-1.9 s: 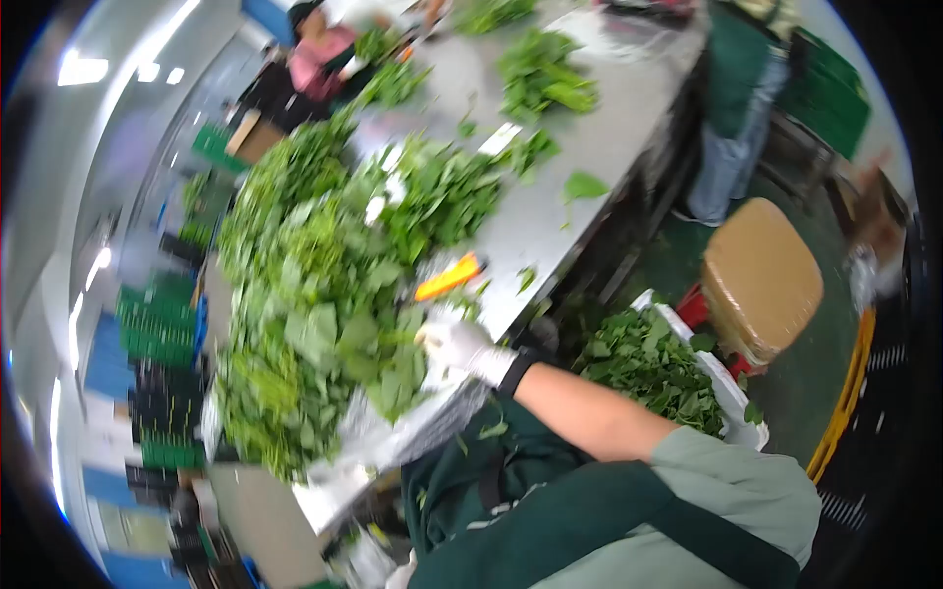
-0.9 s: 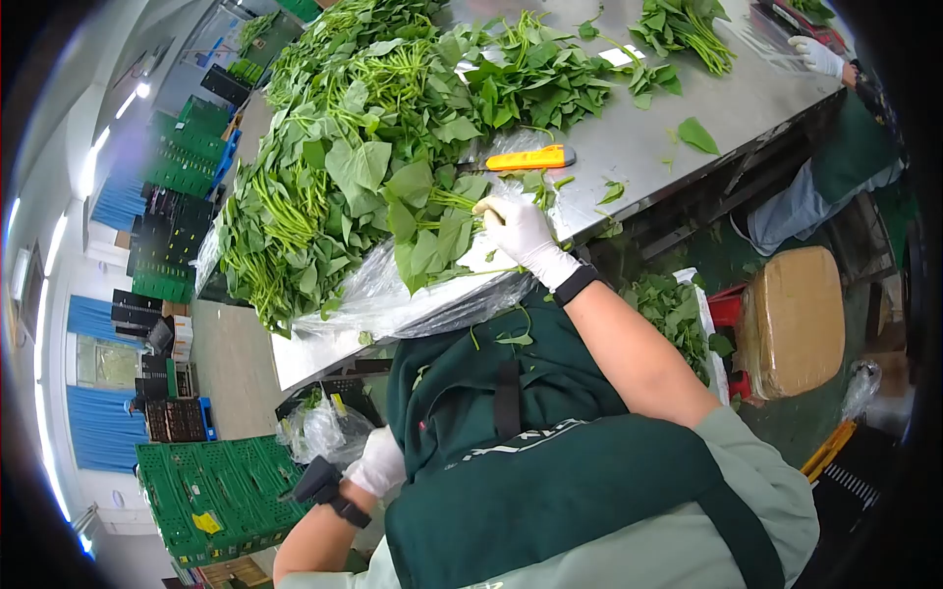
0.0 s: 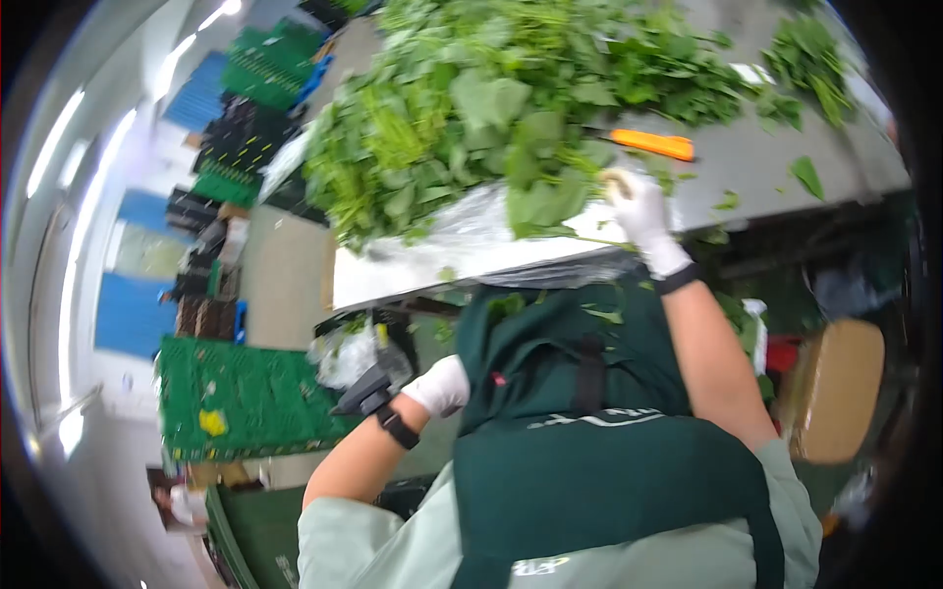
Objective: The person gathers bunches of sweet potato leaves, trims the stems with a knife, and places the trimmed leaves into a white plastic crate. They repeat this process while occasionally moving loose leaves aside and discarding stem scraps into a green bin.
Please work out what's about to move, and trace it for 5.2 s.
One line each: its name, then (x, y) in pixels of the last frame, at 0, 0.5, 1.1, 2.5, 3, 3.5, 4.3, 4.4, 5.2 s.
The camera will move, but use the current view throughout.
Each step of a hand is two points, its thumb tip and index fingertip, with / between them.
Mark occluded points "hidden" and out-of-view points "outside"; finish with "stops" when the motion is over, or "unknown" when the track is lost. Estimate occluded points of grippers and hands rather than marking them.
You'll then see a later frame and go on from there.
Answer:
left hand: (495, 392)/(501, 370) (504, 396)/(515, 368) (487, 392)/(498, 383) (483, 426)/(490, 391) (476, 402)/(478, 374) (467, 436)/(467, 411) (471, 418)/(472, 388) (471, 411)/(471, 381) (476, 416)/(486, 386)

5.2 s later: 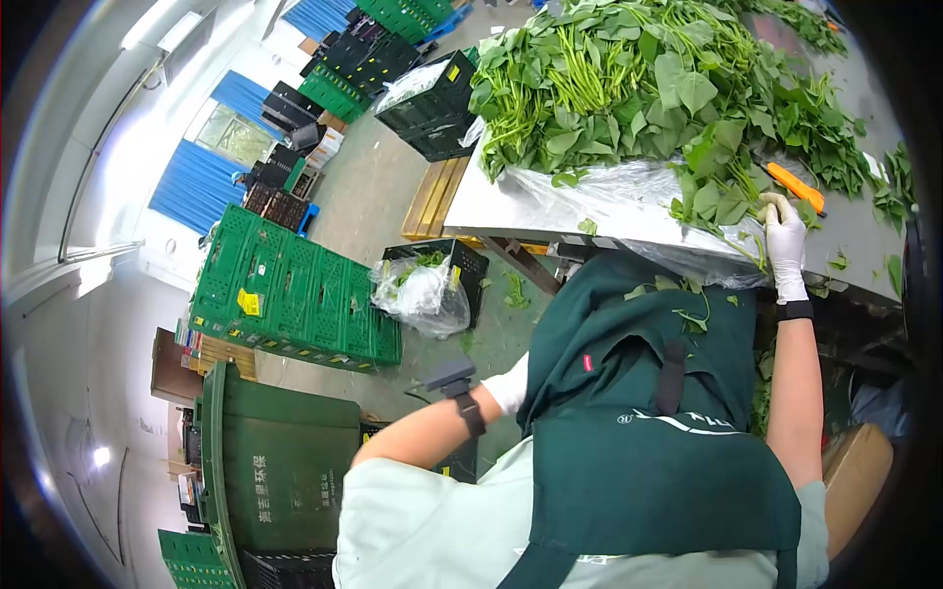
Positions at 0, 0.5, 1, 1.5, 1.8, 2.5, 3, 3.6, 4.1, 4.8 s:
orange utility knife: (793, 184) (793, 184) (793, 184) (784, 177) (836, 179) (847, 211) (858, 308) (863, 301) (842, 282) (816, 273)
small bunch of sweet potato leaves: (719, 180) (719, 179) (725, 179) (736, 180) (736, 180) (766, 160) (780, 164) (805, 149) (785, 175) (790, 192)
left hand: (588, 371)/(603, 346) (588, 375)/(603, 339) (606, 349)/(619, 314) (578, 241)/(585, 230) (751, 245)/(761, 237) (804, 205)/(812, 216) (839, 202)/(841, 201) (843, 224)/(847, 216) (806, 242)/(809, 238) (789, 234)/(793, 238)
right hand: (772, 205)/(766, 195) (770, 205)/(765, 197) (769, 211)/(766, 203) (791, 187)/(793, 177) (832, 187)/(835, 177) (831, 196)/(834, 199) (856, 296)/(862, 288) (855, 276)/(865, 279) (838, 253)/(833, 256) (804, 253)/(804, 252)

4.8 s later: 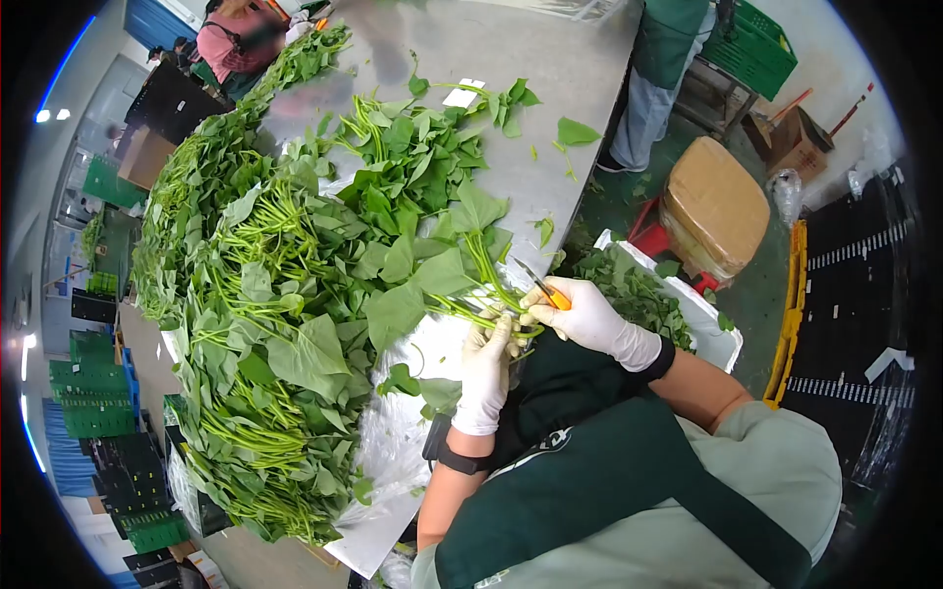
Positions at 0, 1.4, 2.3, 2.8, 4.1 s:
orange utility knife: (554, 294) (494, 311) (496, 288) (501, 298) (591, 317)
small bunch of sweet potato leaves: (460, 280) (458, 263) (487, 257) (492, 256) (471, 294)
left hand: (506, 315)/(508, 305) (495, 330)/(497, 313) (498, 334)/(491, 311) (495, 333)/(502, 317) (472, 353)/(494, 334)
right hand: (533, 310)/(529, 303) (489, 317)/(475, 296) (487, 303)/(486, 271) (492, 316)/(494, 292) (563, 329)/(575, 329)

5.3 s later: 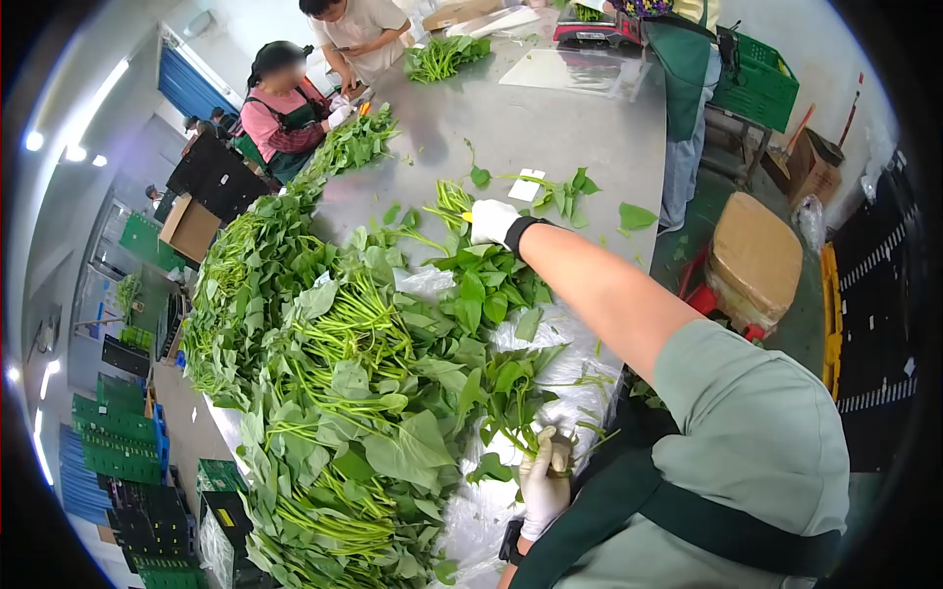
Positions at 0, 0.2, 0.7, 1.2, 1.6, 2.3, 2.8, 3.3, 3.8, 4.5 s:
orange utility knife: (469, 216) (486, 213) (550, 219) (621, 353) (654, 210) (586, 91) (506, 170) (537, 111) (552, 132) (595, 287)
small bunch of sweet potato leaves: (510, 398) (510, 404) (475, 408) (563, 308) (616, 181) (585, 90) (543, 119) stops
curved leafy sprig: (567, 191) (567, 191) (567, 191) (567, 191) (567, 191) (567, 191) (554, 208) (540, 142) (549, 193) (621, 370)
left hand: (544, 442)/(553, 431) (545, 449)/(555, 439) (518, 458)/(529, 444) (611, 388)/(608, 376) (553, 380)/(542, 351) (454, 379)/(448, 359) (468, 388)/(463, 369) (471, 393)/(470, 377) (495, 352)/(488, 329) (567, 322)/(585, 332)
right hand: (474, 240)/(482, 222) (490, 241)/(498, 220) (532, 247)/(535, 223) (600, 381)/(603, 362) (635, 224)/(649, 232) (587, 105)/(596, 103) (516, 175)/(518, 172) (522, 124)/(520, 123) (533, 146)/(531, 152) (601, 301)/(578, 285)

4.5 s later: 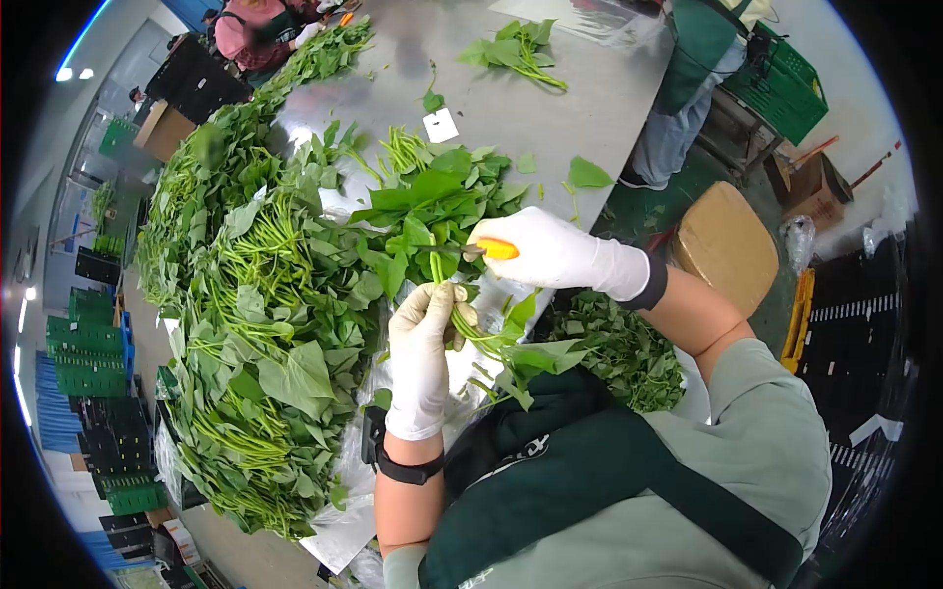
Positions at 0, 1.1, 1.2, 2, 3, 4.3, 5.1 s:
orange utility knife: (494, 249) (420, 124) (433, 137) (490, 272) (639, 397) (531, 274) (570, 317)
large bunch of sweet potato leaves: (435, 199) (435, 199) (440, 208) (459, 304) (510, 407) (458, 219) (458, 219)
left hand: (443, 284)/(462, 298) (354, 180)/(355, 169) (381, 173)/(375, 168) (470, 266)/(441, 214) (574, 400)/(576, 382) (494, 416)/(491, 386) (488, 416)/(492, 398)
right hand: (495, 267)/(476, 242) (416, 136)/(426, 136) (412, 137)/(422, 140) (479, 278)/(464, 225) (634, 406)/(633, 400) (532, 289)/(539, 273) (539, 322)/(542, 325)

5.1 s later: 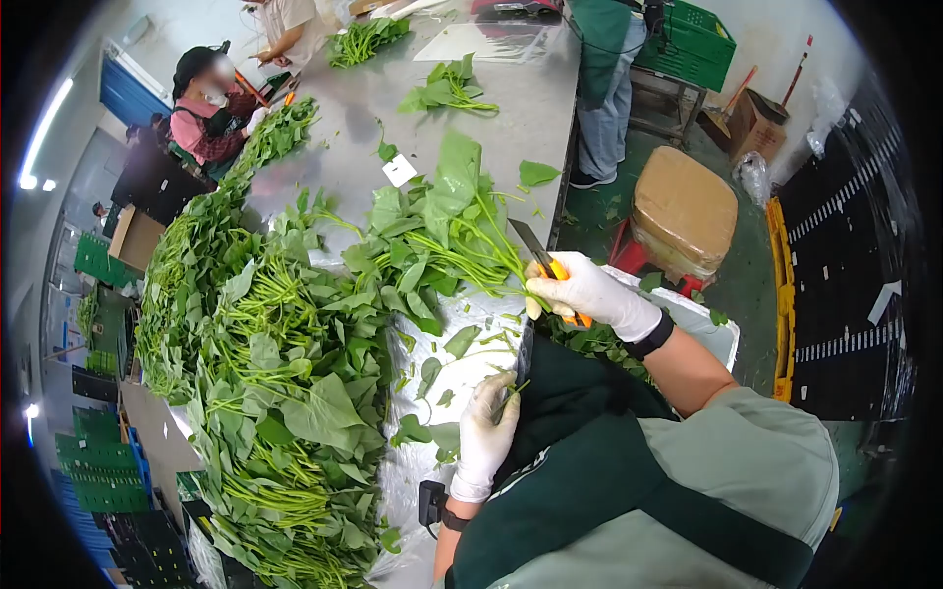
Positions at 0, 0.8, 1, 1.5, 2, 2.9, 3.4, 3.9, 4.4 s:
orange utility knife: (554, 272) (505, 340) (500, 332) (515, 368) (512, 339) (502, 328) (532, 378) (568, 274) (495, 251)
sprig with broad leaves: (474, 214) (397, 344) (393, 312) (406, 391) (423, 398) (447, 370) (450, 354) (424, 375) (410, 391)
left hand: (513, 398)/(511, 378) (498, 371)/(499, 372) (516, 378)/(515, 374) (472, 377)/(472, 367) (487, 384)/(486, 378) (497, 387)/(521, 394) (472, 384)/(488, 385) (468, 382)/(487, 388) (451, 406)/(462, 400)
right hand: (529, 285)/(533, 289) (485, 355)/(485, 342) (484, 353)/(482, 330) (500, 387)/(490, 364) (492, 366)/(486, 333) (476, 328)/(463, 331) (508, 385)/(500, 380) (559, 293)/(558, 270) (490, 260)/(496, 258)

